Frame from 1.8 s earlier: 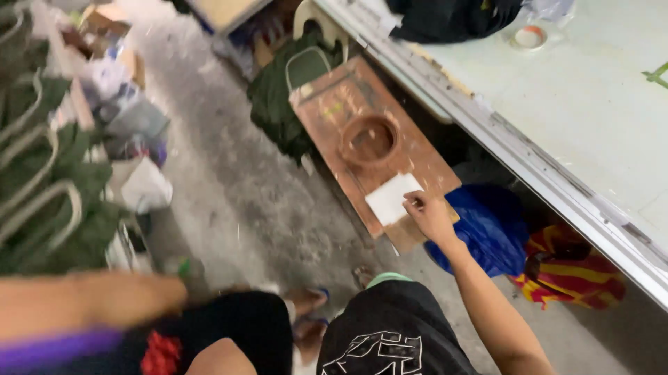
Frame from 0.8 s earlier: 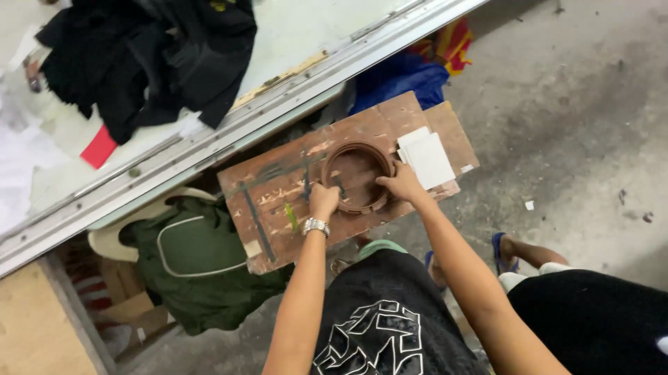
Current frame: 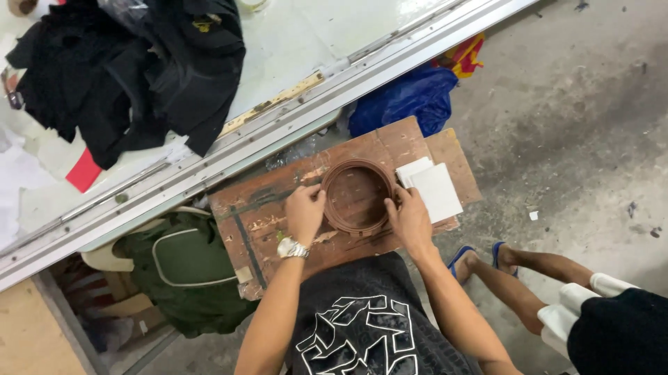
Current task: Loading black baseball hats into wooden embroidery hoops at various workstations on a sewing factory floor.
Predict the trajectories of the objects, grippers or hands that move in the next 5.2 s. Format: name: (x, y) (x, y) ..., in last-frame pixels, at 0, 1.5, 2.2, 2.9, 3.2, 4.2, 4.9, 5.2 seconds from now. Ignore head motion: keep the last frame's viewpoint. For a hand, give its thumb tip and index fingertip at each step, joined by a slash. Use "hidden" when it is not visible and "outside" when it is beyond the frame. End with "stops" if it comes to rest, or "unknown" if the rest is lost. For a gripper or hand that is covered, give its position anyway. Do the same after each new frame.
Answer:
brown outer embroidery hoop: (358, 194) (278, 231) (277, 227) (272, 232) stops
black cap panel with yellow logo: hidden hidden hidden hidden hidden (177, 309) (188, 302) (173, 291)
black cap panel with yellow logo: hidden hidden (190, 46) (174, 143) (251, 254) (189, 283) (142, 125) (138, 152)
left hand: (322, 191)/(321, 186) (259, 261)/(243, 230) (229, 83)/(226, 84) (156, 151)/(125, 123) (205, 255)/(209, 230) (194, 326)/(183, 311) (159, 322)/(162, 304) (180, 303)/(176, 286)
right hand: (387, 199)/(395, 189) (306, 239)/(305, 213) (300, 243)/(299, 212) (268, 234)/(272, 212) (240, 244)/(251, 240) (143, 290)/(148, 282) (171, 125)/(144, 74) (184, 333)/(171, 285)

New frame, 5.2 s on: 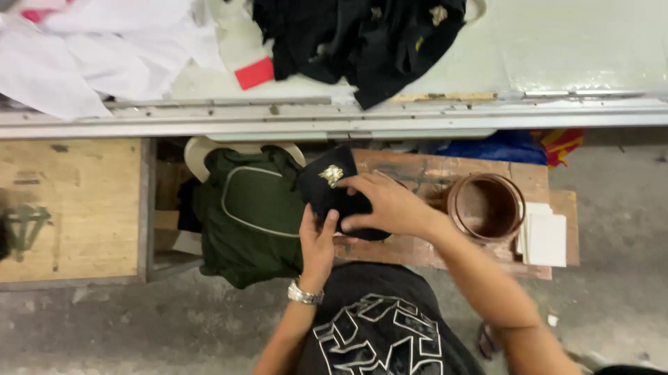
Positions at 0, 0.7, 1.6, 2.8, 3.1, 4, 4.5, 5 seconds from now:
black cap panel with yellow logo: (339, 198) (380, 221) (380, 242) (379, 223) stops
left hand: (333, 212)/(327, 198) (368, 220)/(352, 181) (387, 230)/(383, 229) (382, 202)/(381, 201) (381, 200)/(381, 200) (376, 217)/(377, 210) (379, 220)/(382, 214) (367, 225)/(367, 218)
right hand: (347, 235)/(346, 191) (398, 239)/(403, 212) (389, 235)/(394, 233) (396, 204)/(399, 202) (396, 204)/(400, 201) (392, 222)/(393, 211) (391, 221)/(392, 209) (396, 231)/(394, 209)

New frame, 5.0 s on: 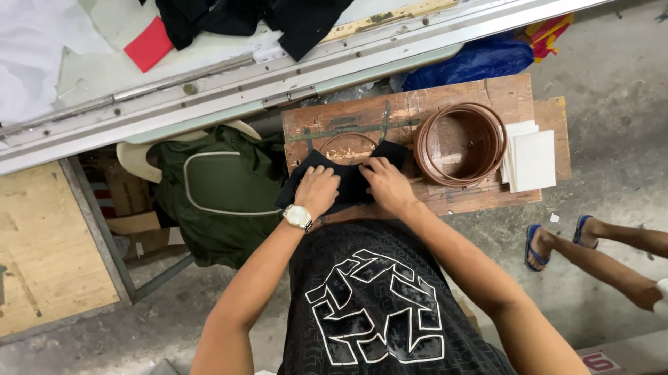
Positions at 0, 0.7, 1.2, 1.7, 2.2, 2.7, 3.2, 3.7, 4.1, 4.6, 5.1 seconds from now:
brown inner embroidery hoop: hidden hidden hidden hidden (462, 140) (396, 150) (352, 167) stops
left hand: (338, 192)/(336, 184) (349, 187)/(349, 181) (351, 200)/(348, 186) (348, 200)/(346, 203) (351, 209)/(353, 204) (352, 205)/(354, 201) (356, 204)/(358, 199) (329, 181)/(321, 154) (320, 165)/(326, 140) (330, 156)/(337, 141) (325, 173)/(336, 138)
right hand: (368, 192)/(362, 170) (361, 192)/(356, 173) (364, 199)/(356, 174) (370, 196)/(354, 174) (493, 138)/(512, 124) (427, 137)/(432, 134) (375, 181)/(385, 146) (368, 194)/(381, 144) (381, 188)/(380, 144) (380, 175)/(372, 143) (374, 164)/(373, 145)

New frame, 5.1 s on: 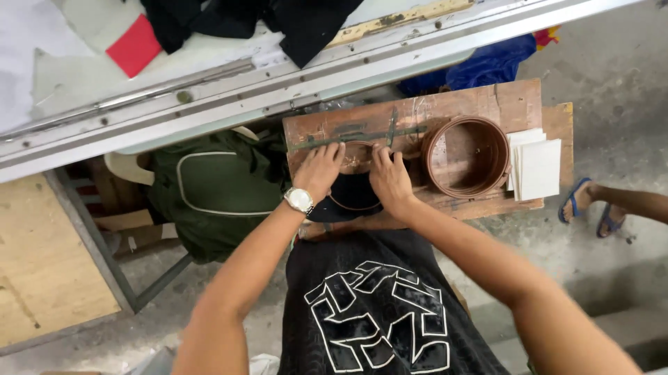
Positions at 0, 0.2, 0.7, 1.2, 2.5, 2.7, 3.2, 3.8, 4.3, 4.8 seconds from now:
brown outer embroidery hoop: (355, 176) (355, 182) (355, 190) (358, 203) hidden hidden hidden hidden outside hidden
black cap panel with yellow logo: (351, 195) (354, 201) (357, 212) (352, 211) hidden hidden hidden hidden outside hidden
black cap panel with yellow logo: (313, 26) (313, 26) (313, 26) (313, 26) (313, 26) (313, 26) (313, 26) (313, 26) outside (368, 92)
brown inner embroidery hoop: (355, 177) (355, 180) (352, 183) (354, 196) hidden hidden hidden hidden outside hidden
brown outer embroidery hoop: hidden hidden hidden hidden (422, 176) (363, 179) (350, 178) stops
left hand: (328, 186)/(339, 151) (352, 187)/(351, 167) (357, 187)/(352, 186) (353, 232)/(362, 228) (394, 150)/(392, 139) (343, 162)/(337, 150) (334, 213)/(313, 175) (336, 206)/(318, 170) outside (322, 120)/(312, 122)
right hand: (379, 177)/(377, 157) (373, 179)/(373, 159) (361, 183)/(372, 166) (381, 211)/(390, 197) (464, 197)/(478, 168) (394, 206)/(407, 167) (379, 191)/(387, 165) (382, 193)/(384, 164) (381, 199)/(389, 164) (427, 176)/(395, 167)

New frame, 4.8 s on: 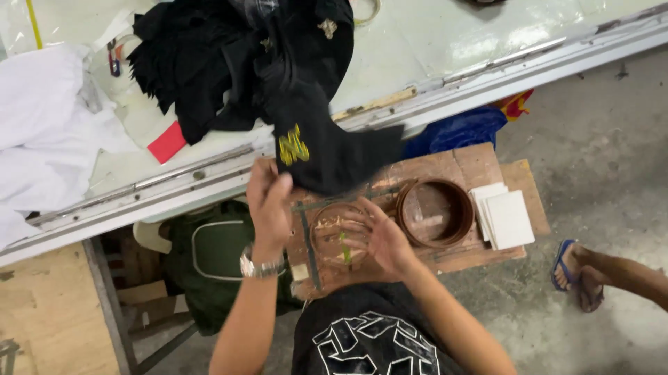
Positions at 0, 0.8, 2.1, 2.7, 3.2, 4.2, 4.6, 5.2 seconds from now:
black cap panel with yellow logo: (329, 154) (336, 262) (342, 256) (341, 254) (337, 251) (341, 249) (336, 247) (332, 243)
left hand: (289, 175)/(282, 176) (329, 262)/(321, 246) (340, 233)/(339, 232) (338, 232)/(335, 227) (328, 235)/(322, 220) (343, 255)/(340, 240) (321, 252)/(319, 233) (347, 275)/(343, 263)
right hand: (384, 218)/(360, 213) (351, 271)/(357, 255) (351, 233)/(356, 227) (355, 227)/(362, 219) (352, 254)/(347, 238) (353, 258)/(347, 235) stops

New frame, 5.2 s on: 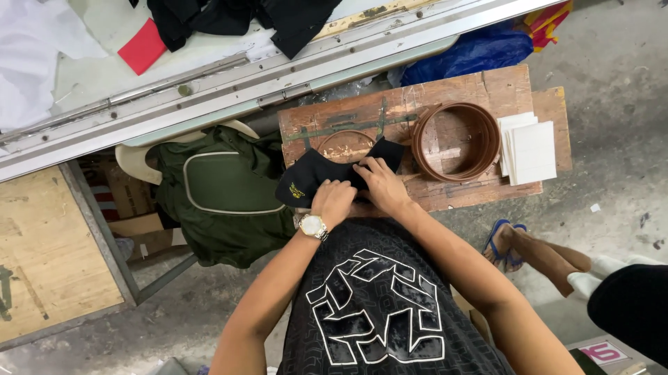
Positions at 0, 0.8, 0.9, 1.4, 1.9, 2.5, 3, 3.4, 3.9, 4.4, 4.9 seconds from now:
brown inner embroidery hoop: hidden hidden (458, 138) (409, 150) (353, 164) (348, 163) (349, 164) (351, 164) (350, 158) (348, 161) (347, 163)
left hand: (354, 208)/(350, 197) (354, 202)/(353, 200) (354, 201)/(353, 201) (354, 201)/(355, 197) (355, 197)/(356, 195) (325, 178)/(321, 158) (316, 167)/(321, 137) (330, 152)/(333, 136) (332, 170)/(333, 135) (344, 160)/(338, 164) (360, 208)/(354, 185)
right hand: (364, 195)/(356, 169) (458, 141)/(461, 128) (481, 134)/(493, 118) (452, 134)/(452, 129) (382, 164)/(387, 152) (367, 198)/(380, 142) (383, 182)/(374, 135) (382, 164)/(370, 137) (379, 172)/(366, 137) (353, 163)/(362, 160) (368, 176)/(370, 158)

